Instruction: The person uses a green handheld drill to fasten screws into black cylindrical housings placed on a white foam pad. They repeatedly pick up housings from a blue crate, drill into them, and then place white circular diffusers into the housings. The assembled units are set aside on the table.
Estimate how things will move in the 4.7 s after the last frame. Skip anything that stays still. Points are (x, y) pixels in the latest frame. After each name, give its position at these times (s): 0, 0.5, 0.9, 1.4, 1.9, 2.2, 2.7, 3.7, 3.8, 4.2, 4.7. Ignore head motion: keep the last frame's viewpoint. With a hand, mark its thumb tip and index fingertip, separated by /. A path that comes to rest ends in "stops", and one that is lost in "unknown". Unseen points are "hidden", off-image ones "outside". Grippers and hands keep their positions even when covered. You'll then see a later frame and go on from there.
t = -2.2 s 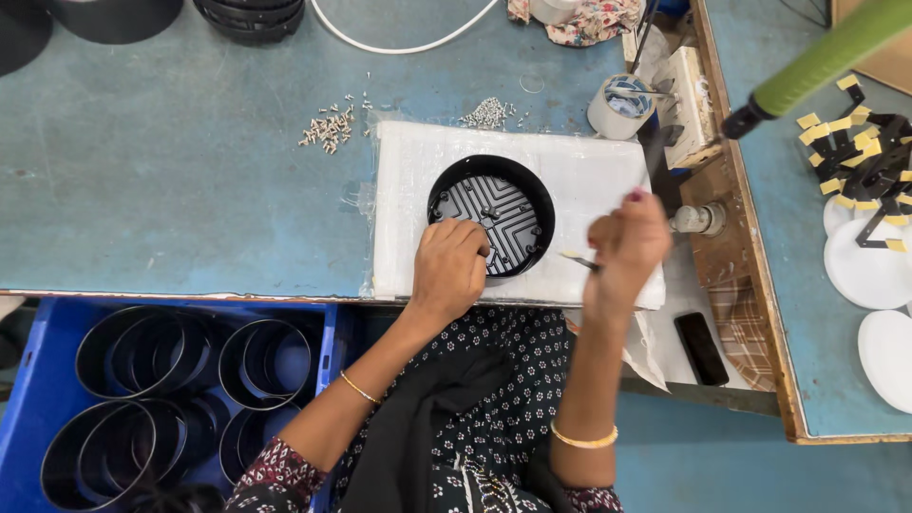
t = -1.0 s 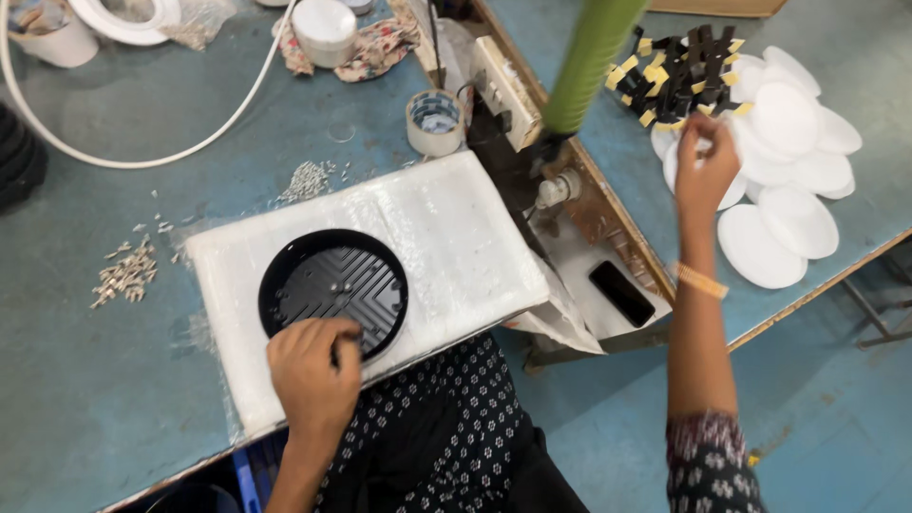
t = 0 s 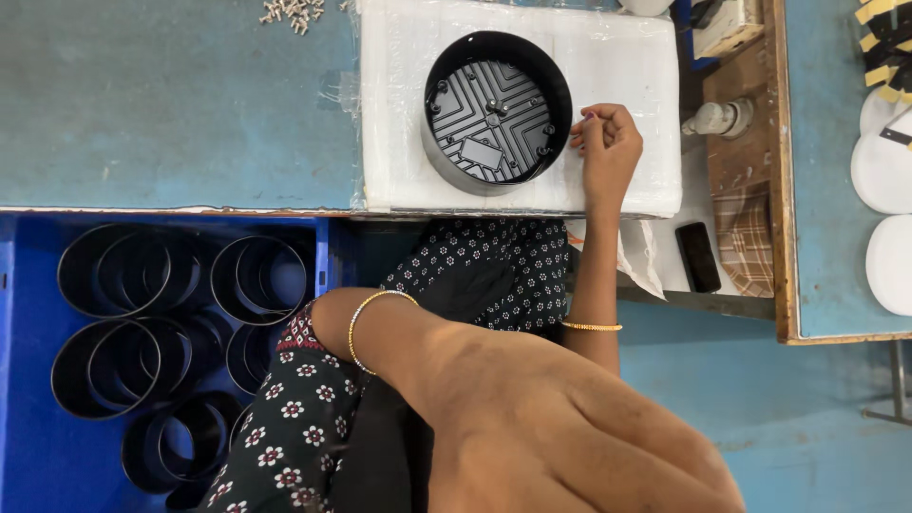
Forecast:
left hand: outside (382, 492)/(630, 511) (347, 467)/(619, 479) outside outside (526, 489)/(583, 488) (536, 398)/(552, 416) (574, 374)/(584, 372) (572, 369)/(582, 367) (561, 361)/(573, 361) (592, 370)/(606, 377)

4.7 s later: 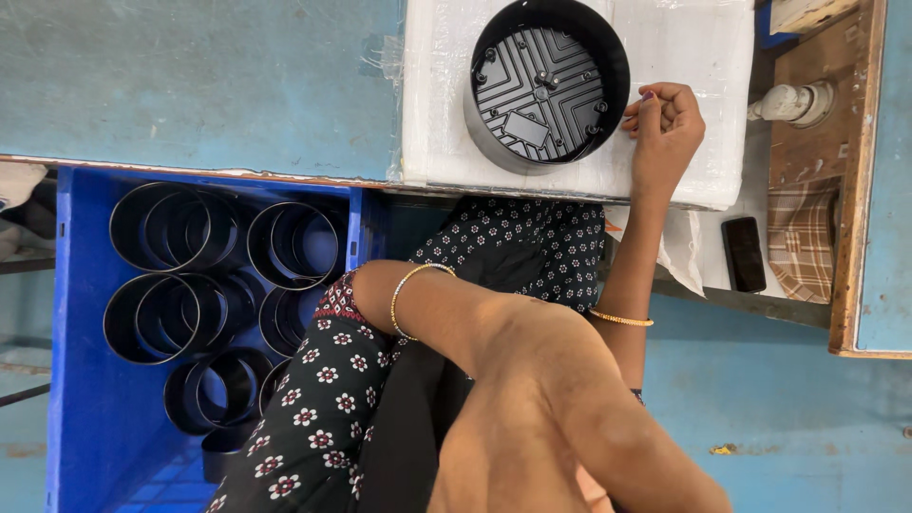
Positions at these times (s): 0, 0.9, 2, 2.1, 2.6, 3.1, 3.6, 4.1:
left hand: (630, 366)/(644, 374) (649, 388)/(657, 405) (572, 364)/(560, 360) (566, 354)/(562, 364) (571, 327)/(571, 332) (663, 385)/(675, 377) (672, 492)/(686, 494) (588, 113)/(591, 41)
right hand: (651, 93)/(643, 91) (651, 93)/(644, 89) (651, 92)/(644, 90) (651, 93)/(643, 90) (652, 93)/(644, 90) (652, 93)/(644, 90) (599, 141)/(628, 106) (556, 151)/(566, 144)

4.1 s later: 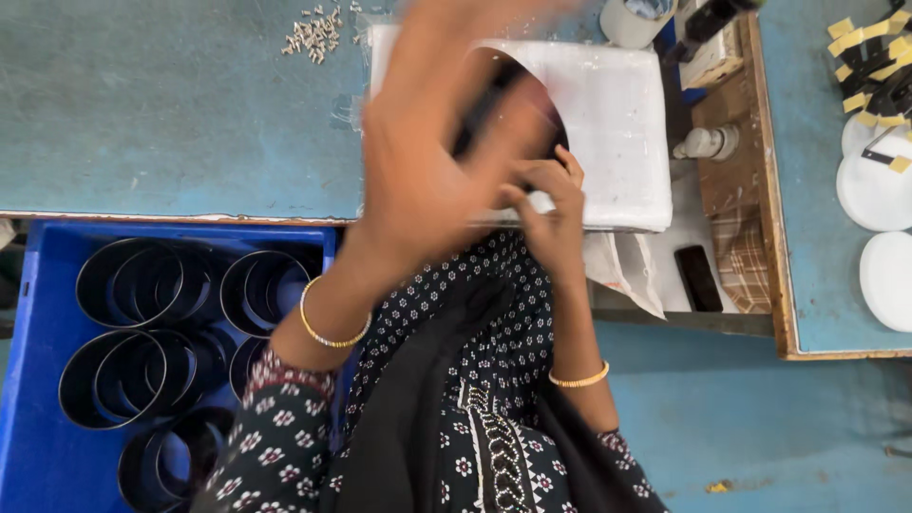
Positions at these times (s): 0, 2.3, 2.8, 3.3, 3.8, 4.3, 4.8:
green handheld drill: (722, 13) (722, 13) (722, 13) (722, 13) outside outside hidden
black cylindrical housing ring: (509, 125) (274, 451) (219, 451) (219, 451) hidden hidden hidden
round black ribbed base plate: (502, 137) (526, 141) (510, 110) (489, 133) (439, 94) (482, 102) (502, 112)
white circular diffuser: hidden (546, 131) (533, 112) (510, 152) (459, 113) (499, 118) (523, 124)
left hand: (528, 140)/(524, 83) (263, 438)/(242, 414) (252, 264)/(262, 258) (500, 154)/(503, 116) (455, 131)/(441, 63) (492, 118)/(478, 62) (527, 138)/(527, 103)
right hand: (513, 186)/(522, 180) (612, 140)/(618, 147) (571, 135)/(617, 97) (581, 133)/(619, 85) outside outside outside

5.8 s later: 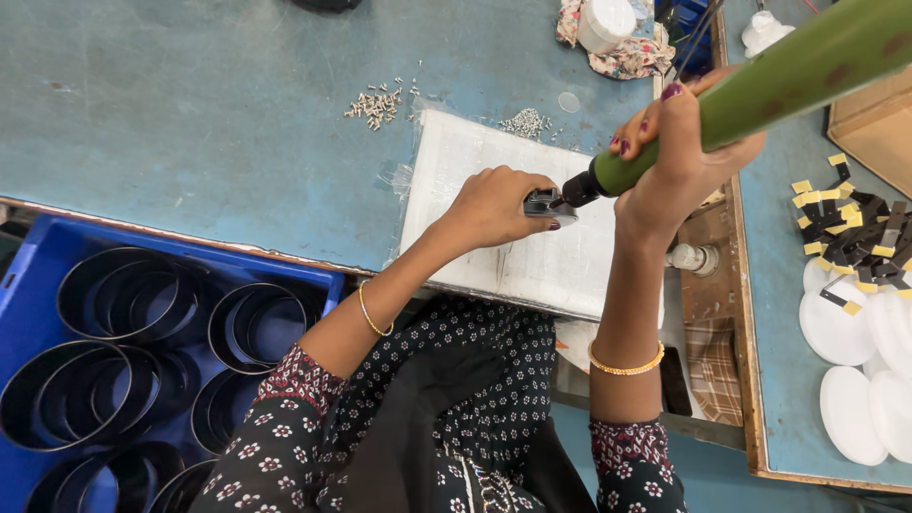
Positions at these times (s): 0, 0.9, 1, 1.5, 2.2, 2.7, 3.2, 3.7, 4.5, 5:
green handheld drill: (748, 97) (769, 73) (759, 64) (767, 34) outside outside outside (754, 60) (874, 147) (873, 146)
round black ribbed base plate: (543, 207) (541, 205) (540, 206) (538, 209) (518, 197) (535, 185) (529, 210) (535, 210) (539, 213) (536, 218)
white circular diffuser: (550, 218) (548, 217) (547, 218) (541, 221) (521, 208) (533, 194) (529, 223) (538, 221) (542, 225) (541, 230)
left hand: (556, 228)/(552, 202) (548, 227)/(549, 199) (547, 230)/(548, 202) (545, 233)/(547, 204) (520, 217)/(524, 182) (520, 199)/(492, 141) (533, 228)/(538, 193) (542, 230)/(536, 200) (545, 235)/(541, 207) (544, 240)/(541, 214)
right hand: (679, 89)/(688, 101) (715, 40)/(726, 45) (675, 69)/(688, 52) (612, 110)/(613, 100) (583, 113)/(570, 110) (553, 212)/(569, 172) (595, 194)/(599, 159) (800, 26)/(850, 6) (804, 122)/(732, 126) (705, 128)/(690, 135)

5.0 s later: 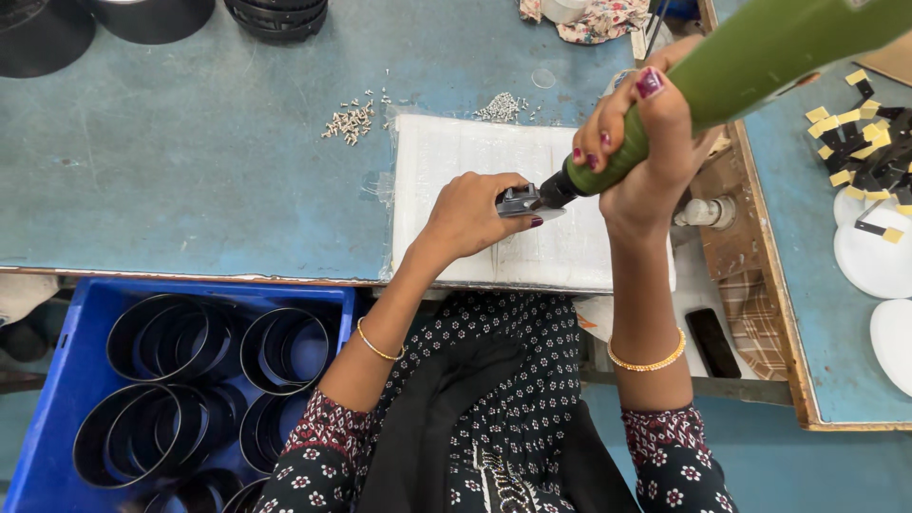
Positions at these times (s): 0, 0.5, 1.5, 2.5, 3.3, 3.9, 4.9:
green handheld drill: (720, 78) (696, 83) (713, 92) (661, 41) (797, 91) stops
round black ribbed base plate: (524, 202) (526, 206) (536, 208) (530, 209) (505, 186) (503, 182) (494, 196)
white circular diffuser: (532, 214) (534, 216) (540, 218) (531, 219) (511, 197) (511, 190) (494, 205)
left hand: (536, 224)/(529, 198) (540, 227)/(533, 198) (544, 231)/(538, 203) (530, 233)/(527, 202) (520, 186)/(496, 170) (516, 156)/(493, 162) (505, 169)/(484, 170)
right hand: (655, 80)/(645, 89) (645, 84)/(640, 95) (639, 99)/(639, 107) (559, 128)/(560, 115) (584, 136)/(575, 135) (526, 208)/(531, 183) (513, 213)/(519, 184)

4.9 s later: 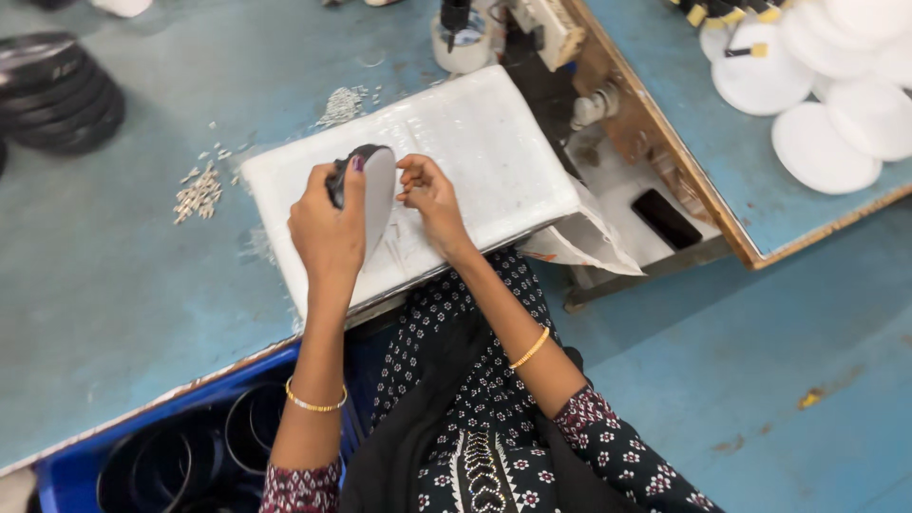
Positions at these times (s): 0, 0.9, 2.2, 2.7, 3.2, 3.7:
round black ribbed base plate: (361, 197) (296, 201) (376, 220) (269, 170) (154, 161) outside
white circular diffuser: (378, 201) (386, 235) hidden hidden hidden hidden
left hand: (356, 166)/(343, 174) (216, 191)/(252, 166) (312, 215)/(328, 204) (199, 167)/(231, 186) unknown
right hand: (407, 197)/(398, 166) (430, 200)/(433, 189) outside (440, 173)/(434, 171) stops

